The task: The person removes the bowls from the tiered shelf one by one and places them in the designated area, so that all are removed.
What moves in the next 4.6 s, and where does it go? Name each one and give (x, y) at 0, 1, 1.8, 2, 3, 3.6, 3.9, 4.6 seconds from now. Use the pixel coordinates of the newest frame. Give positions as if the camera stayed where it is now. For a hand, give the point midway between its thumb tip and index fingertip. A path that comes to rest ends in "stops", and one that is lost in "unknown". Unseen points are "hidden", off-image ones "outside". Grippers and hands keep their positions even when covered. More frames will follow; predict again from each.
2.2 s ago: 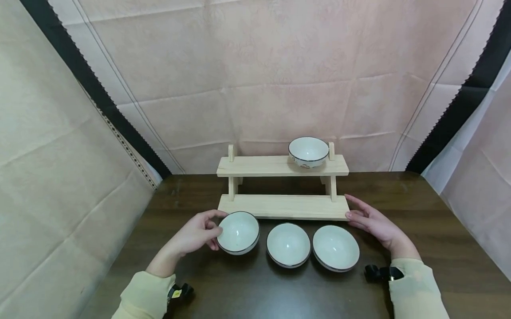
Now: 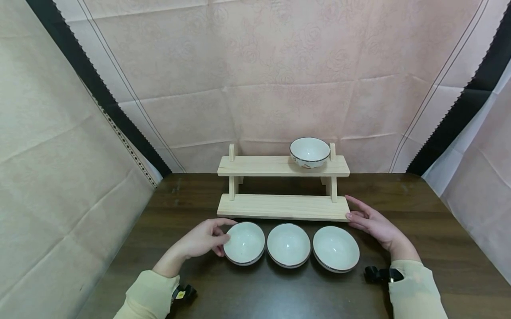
left hand: (232, 230) (231, 231) (230, 228) (229, 227) (238, 196) (253, 169) (270, 158) (292, 146)

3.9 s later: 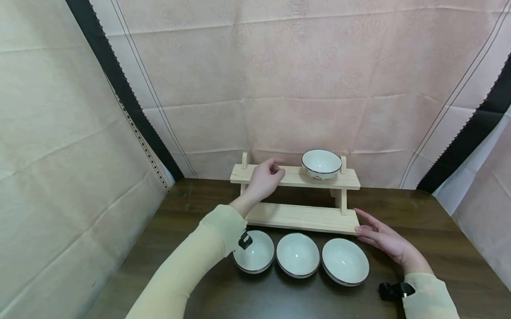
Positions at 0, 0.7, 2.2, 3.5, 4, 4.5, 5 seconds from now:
white bowl with dark rim: (322, 165) (322, 165) (320, 165) (318, 164) (317, 163) (314, 164) (299, 183)
left hand: (282, 166) (303, 157) (305, 159) (302, 159) (301, 160) (298, 161) (282, 178)

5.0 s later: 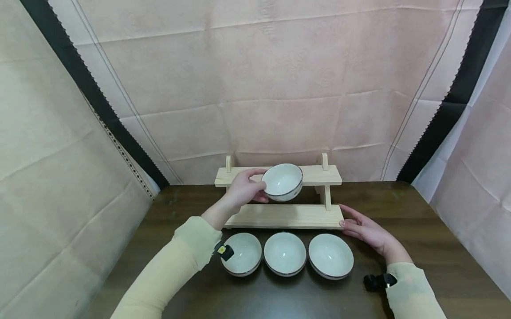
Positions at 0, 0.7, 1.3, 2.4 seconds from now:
white bowl with dark rim: (282, 183) (253, 214) (213, 226) (195, 251)
left hand: (265, 179) (237, 208) (198, 221) (183, 243)

